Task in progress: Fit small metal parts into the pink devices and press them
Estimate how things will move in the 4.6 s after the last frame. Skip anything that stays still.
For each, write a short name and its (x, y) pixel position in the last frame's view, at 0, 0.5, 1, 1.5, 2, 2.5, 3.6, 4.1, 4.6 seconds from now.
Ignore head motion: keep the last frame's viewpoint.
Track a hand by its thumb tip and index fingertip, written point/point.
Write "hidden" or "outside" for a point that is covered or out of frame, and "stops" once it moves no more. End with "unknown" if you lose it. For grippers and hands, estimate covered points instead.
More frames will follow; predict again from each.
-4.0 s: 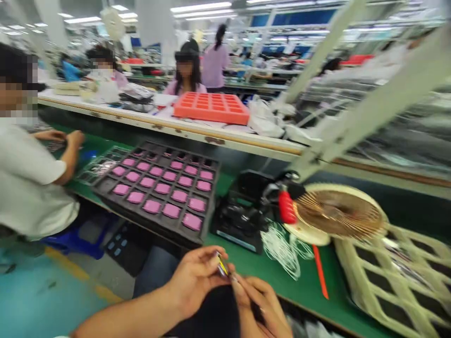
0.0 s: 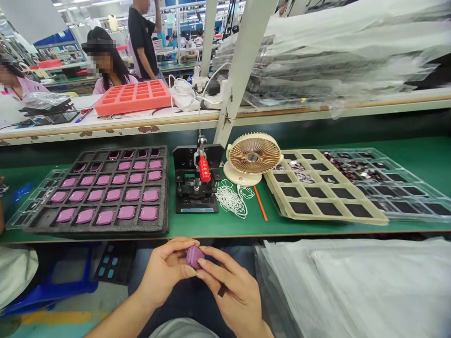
pink watch body: (192, 256) (192, 254) (198, 252) (205, 254) (202, 215) (193, 220) hidden hidden (191, 195)
pink watch body: hidden hidden hidden hidden hidden (195, 194) (134, 175) (108, 166) (108, 166)
black tweezers: (222, 290) (210, 293) (215, 266) (220, 245) hidden hidden hidden hidden (198, 107)
red press lever: (204, 169) (204, 169) (204, 169) (204, 169) (204, 173) (198, 118) (198, 118) (198, 118) (199, 114)
pink back cover: (196, 256) (195, 254) (199, 251) (206, 253) (202, 215) (193, 220) hidden hidden (191, 195)
left hand: (196, 272)/(191, 244) (196, 272)/(189, 244) (192, 250)/(191, 239) (198, 254)/(207, 244) (202, 215)/(208, 213) (190, 223)/(195, 214) unknown
right hand: (202, 270)/(198, 262) (207, 271)/(196, 259) (200, 262)/(199, 259) (209, 240)/(212, 259) (209, 176)/(194, 161) (204, 199)/(198, 195) (127, 181)/(130, 173) (104, 165)/(108, 165) (189, 111)/(192, 113)

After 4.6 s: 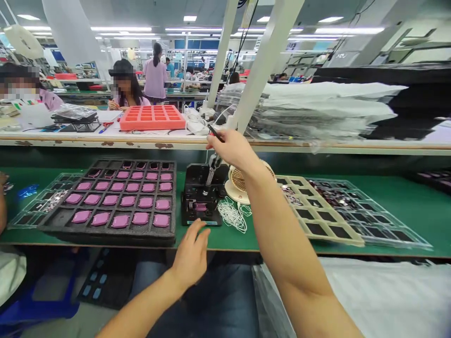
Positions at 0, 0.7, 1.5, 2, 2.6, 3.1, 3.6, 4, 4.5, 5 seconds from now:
pink watch body: (109, 173) (131, 197) (176, 248) (187, 252) (186, 252) (187, 253) (190, 255) (196, 257) (196, 259) (191, 253)
black tweezers: (216, 134) (264, 219) (219, 269) (223, 279) (223, 279) (223, 280) (225, 285) (229, 278) (228, 278) (248, 271)
red press lever: (214, 139) (219, 183) stops
right hand: (209, 137)/(209, 137) (243, 208)/(238, 209) (201, 261)/(202, 252) (200, 266)/(199, 254) (201, 265)/(199, 255) (201, 266)/(199, 257) (203, 270)/(201, 261) (207, 266)/(210, 260) (208, 267)/(205, 260) (229, 252)/(228, 246)

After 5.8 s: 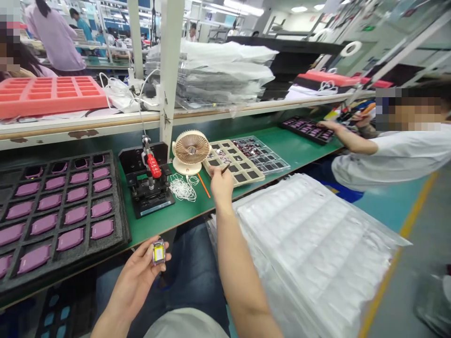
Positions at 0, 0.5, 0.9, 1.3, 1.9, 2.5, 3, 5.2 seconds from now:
pink watch body: (159, 252) (157, 261) (166, 260) (163, 242) (150, 237) (154, 236) (161, 240) hidden
black tweezers: (225, 169) (232, 158) (237, 148) (243, 139) (179, 240) (181, 237) (178, 246) (348, 241)
small metal part: hidden hidden (231, 154) (234, 146) (157, 244) (160, 245) hidden hidden
left hand: (155, 246)/(159, 236) (153, 254)/(159, 246) (163, 253)/(167, 245) (158, 237)/(162, 230) (147, 244)/(140, 235) (156, 245)/(147, 235) (157, 250)/(151, 237) unknown
right hand: (218, 164)/(211, 167) (223, 154)/(228, 151) (227, 155)/(232, 153) (229, 148)/(231, 150) (161, 243)/(162, 250) (165, 240)/(165, 250) (160, 245)/(169, 251) (323, 226)/(323, 230)

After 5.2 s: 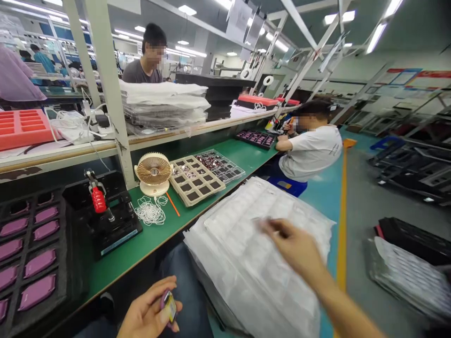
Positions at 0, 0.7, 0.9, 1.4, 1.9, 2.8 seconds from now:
pink watch body: hidden (139, 321) (131, 302) (129, 304) (128, 300) (135, 281)
black tweezers: (282, 234) (170, 281) (172, 298) (159, 322) outside hidden
pink back cover: (262, 225) (157, 302) (146, 294) (132, 302) (131, 298) (135, 280)
right hand: (264, 225)/(266, 228) (161, 300)/(163, 300) (146, 310)/(150, 297) (138, 316)/(133, 305) (143, 313)/(130, 305) (134, 277)/(146, 291)

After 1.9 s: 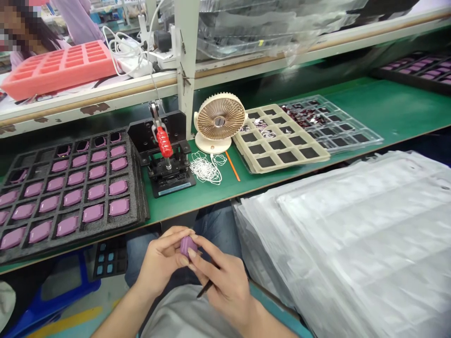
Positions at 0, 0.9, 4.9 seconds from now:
pink watch body: (187, 247) (192, 233) hidden
pink watch body: (18, 176) (18, 176) outside
black tweezers: (205, 288) hidden (213, 189)
pink back cover: (190, 247) (193, 232) hidden
left hand: (189, 260)/(189, 232) (188, 243)/(186, 222) (28, 173)/(17, 170)
right hand: (200, 262)/(190, 253) (193, 231)/(202, 244) (198, 170)/(194, 178)

